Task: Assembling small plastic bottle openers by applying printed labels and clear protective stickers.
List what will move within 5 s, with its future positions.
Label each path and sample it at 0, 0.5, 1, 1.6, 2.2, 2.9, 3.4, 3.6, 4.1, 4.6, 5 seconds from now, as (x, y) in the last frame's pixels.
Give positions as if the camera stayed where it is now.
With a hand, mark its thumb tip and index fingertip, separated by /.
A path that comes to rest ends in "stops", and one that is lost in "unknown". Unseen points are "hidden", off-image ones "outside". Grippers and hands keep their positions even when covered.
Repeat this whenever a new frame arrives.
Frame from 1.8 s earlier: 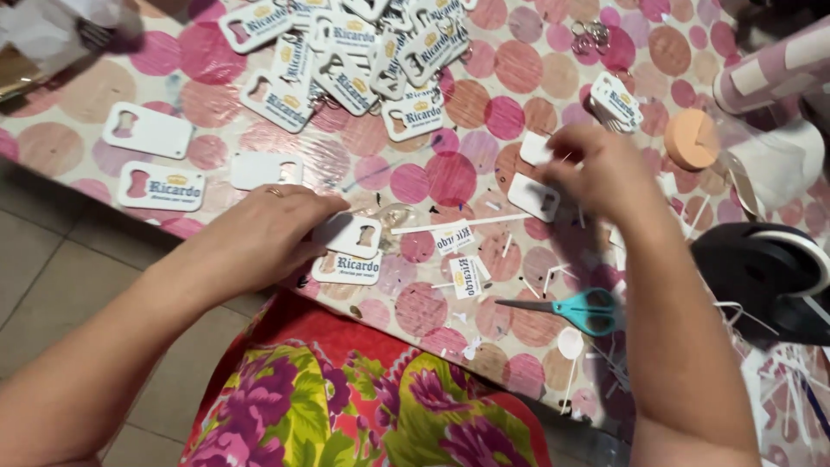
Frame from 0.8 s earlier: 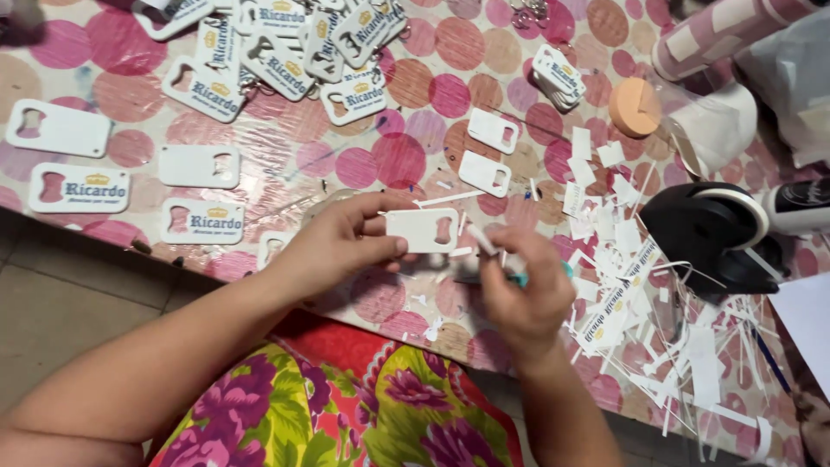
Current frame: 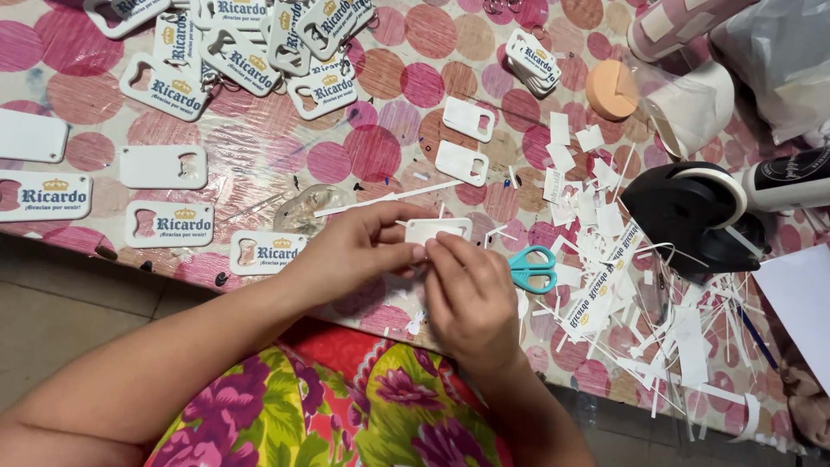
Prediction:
white plastic bottle opener: (438, 232) (448, 247) (446, 248) (447, 249) (451, 252) (451, 253) (459, 251) (499, 252) hidden hidden hidden
small printed Ricardo label: (434, 235) (442, 247) (440, 248) (441, 248) (442, 251) (444, 251) (453, 248) (495, 249) hidden hidden hidden
short piece of tape: hidden hidden hidden hidden hidden hidden hidden hidden (741, 238) (761, 263) (723, 281)
left hand: (417, 255)/(430, 219) (424, 257)/(446, 220) (424, 255)/(448, 220) (427, 253)/(448, 222) (431, 279)/(454, 221) (426, 266)/(453, 227) (450, 262)/(464, 236) (488, 259)/(490, 259) (705, 230)/(700, 228) (711, 253)/(699, 253) (709, 255)/(709, 247)
right hand: (433, 258)/(428, 244) (457, 259)/(491, 229) (452, 265)/(495, 238) (451, 268)/(495, 240) (460, 258)/(500, 243) (461, 260)/(501, 247) (467, 261)/(509, 251) (504, 262)/(550, 258) (770, 228)/(762, 229) (782, 276)/(776, 279) (737, 276)/(736, 273)

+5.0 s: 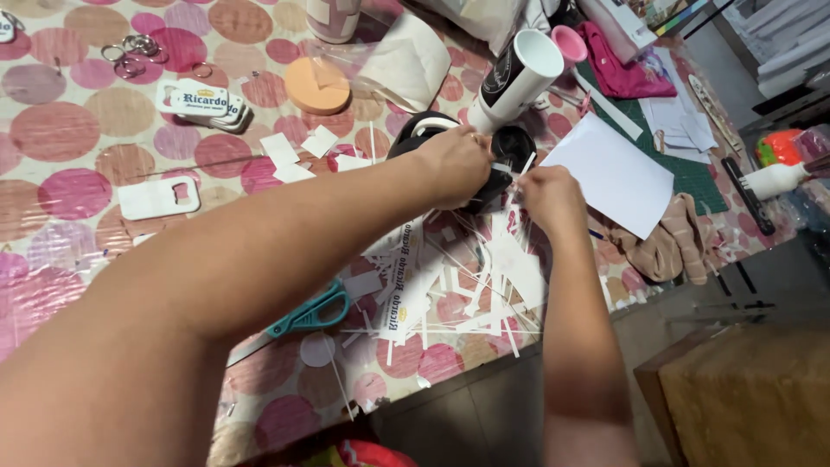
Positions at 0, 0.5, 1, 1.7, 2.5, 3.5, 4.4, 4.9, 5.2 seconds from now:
white plastic bottle opener: hidden (363, 199) (321, 212) (309, 236) (241, 314) (79, 153) (55, 156) stops
white plastic bottle opener: outside outside outside outside outside outside outside (0, 398) (39, 356)
small printed Ricardo label: hidden (353, 202) (311, 217) (295, 235) hidden (69, 154) (43, 156) stops
small printed Ricardo label: (85, 343) (85, 343) (85, 343) (85, 343) (85, 343) (85, 343) (81, 342) (101, 296) (125, 308)
short piece of tape: (514, 192) (398, 223) (330, 224) (311, 248) hidden hidden hidden hidden hidden
left hand: (476, 182)/(474, 175) (360, 205)/(354, 201) (300, 239)/(303, 225) (297, 254)/(301, 256) (219, 338)/(224, 329) outside outside outside outside
right hand: (520, 182)/(519, 179) (401, 234)/(411, 217) (330, 226)/(335, 224) (304, 273)/(306, 264) (237, 323)/(227, 310) (59, 129)/(61, 119) (60, 343)/(47, 335) (89, 288)/(43, 275) (105, 302)/(79, 292)

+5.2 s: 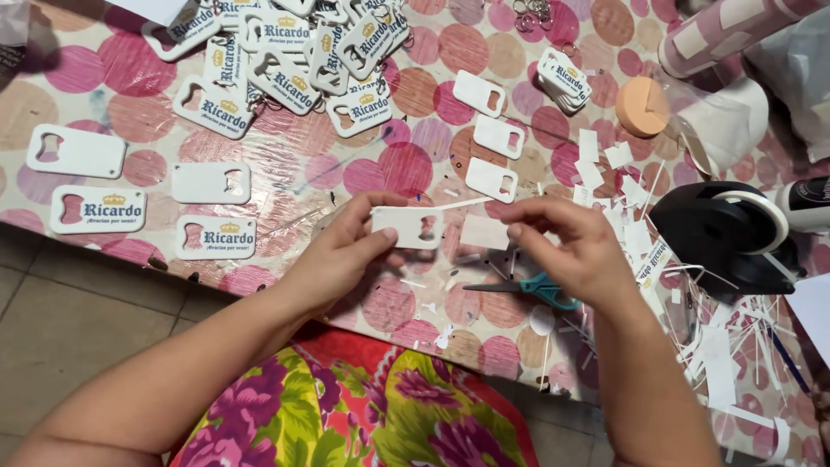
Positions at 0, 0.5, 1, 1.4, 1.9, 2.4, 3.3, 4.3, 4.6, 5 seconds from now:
white plastic bottle opener: (407, 227) (434, 224) (455, 216) (470, 212) (467, 210) (474, 227) stops
small printed Ricardo label: (485, 232) (486, 252) (513, 230) (518, 219) (504, 220) (472, 224) stops
left hand: (393, 233)/(404, 199) (422, 234)/(432, 205) (439, 221)/(455, 197) (453, 215)/(471, 189) (443, 185)/(468, 182) (474, 234)/(484, 195) (461, 226)/(476, 193) (467, 228)/(483, 191) (450, 189)/(479, 169) (468, 228)/(482, 201)
right hand: (511, 230)/(501, 213) (503, 256)/(509, 247) (538, 234)/(538, 230) (537, 230)/(552, 218) (529, 223)/(541, 216) (491, 232)/(508, 213) (480, 234)/(517, 209) (483, 229)/(518, 208) (487, 227)/(523, 209) (487, 229)/(524, 211)

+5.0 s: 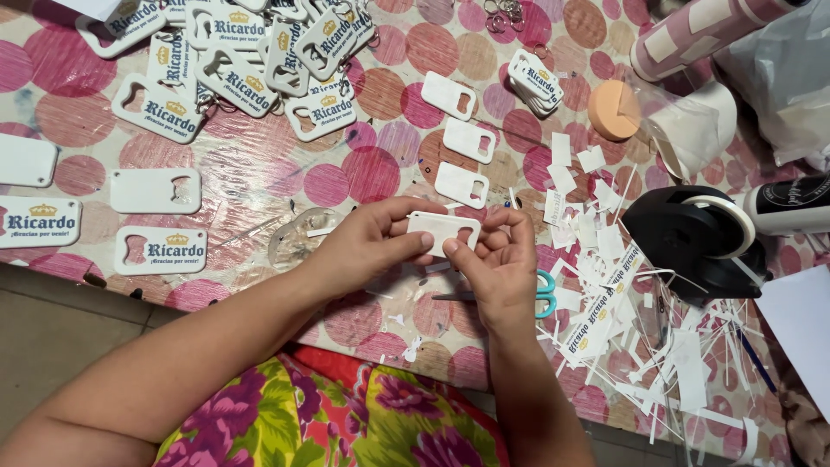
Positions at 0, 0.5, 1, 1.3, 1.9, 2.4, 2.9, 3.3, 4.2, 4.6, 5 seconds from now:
white plastic bottle opener: (442, 235) (444, 234) (443, 232) (460, 234) hidden hidden hidden (697, 267) (659, 264) (656, 276) (640, 281)
small printed Ricardo label: (434, 232) (437, 231) (436, 229) (453, 230) hidden hidden hidden (692, 262) (650, 263) (648, 272) (633, 275)
short piece of tape: hidden hidden hidden hidden (739, 269) (754, 280) (726, 294) (758, 328) (641, 268) (646, 295) (645, 292)
left hand: (431, 240)/(447, 211) (435, 240)/(450, 212) (437, 237)/(449, 211) (462, 240)/(462, 233) (725, 256)/(733, 235) (700, 268)/(687, 261) (709, 270)/(702, 266) (694, 273)/(682, 260) (666, 279)/(675, 277) (659, 276)/(648, 266) (626, 280)/(619, 277)
right hand: (453, 240)/(491, 221) (453, 238)/(490, 223) (454, 236)/(493, 222) (469, 242)/(513, 234) (757, 269)/(748, 265) (776, 300)/(771, 303) (735, 301)/(736, 297) (758, 333)/(774, 331) (646, 272)/(639, 271) (659, 292)/(678, 302) (658, 312)/(652, 304)

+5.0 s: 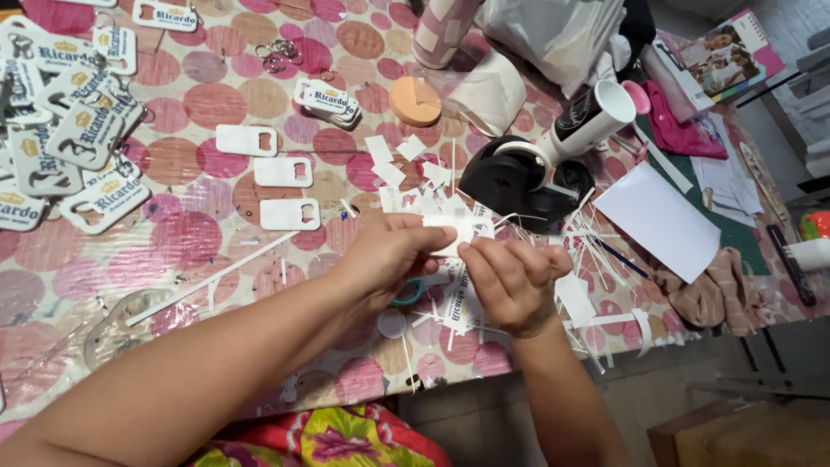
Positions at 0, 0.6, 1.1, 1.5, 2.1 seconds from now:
white plastic bottle opener: (456, 233) (393, 284) (222, 210) (224, 202) (224, 202)
small printed Ricardo label: (447, 231) (316, 219) (214, 210) (216, 202) (216, 202)
thin clear plastic strip: (327, 152) (327, 152) (329, 152) (332, 152) (519, 295)
left hand: (448, 238)/(447, 237) (377, 292)/(390, 282) (85, 448)/(116, 418) outside (244, 370)/(257, 353)
right hand: (471, 254)/(463, 249) (402, 286)/(399, 272) (220, 199)/(229, 201) (310, 156)/(304, 142) (531, 298)/(529, 285)

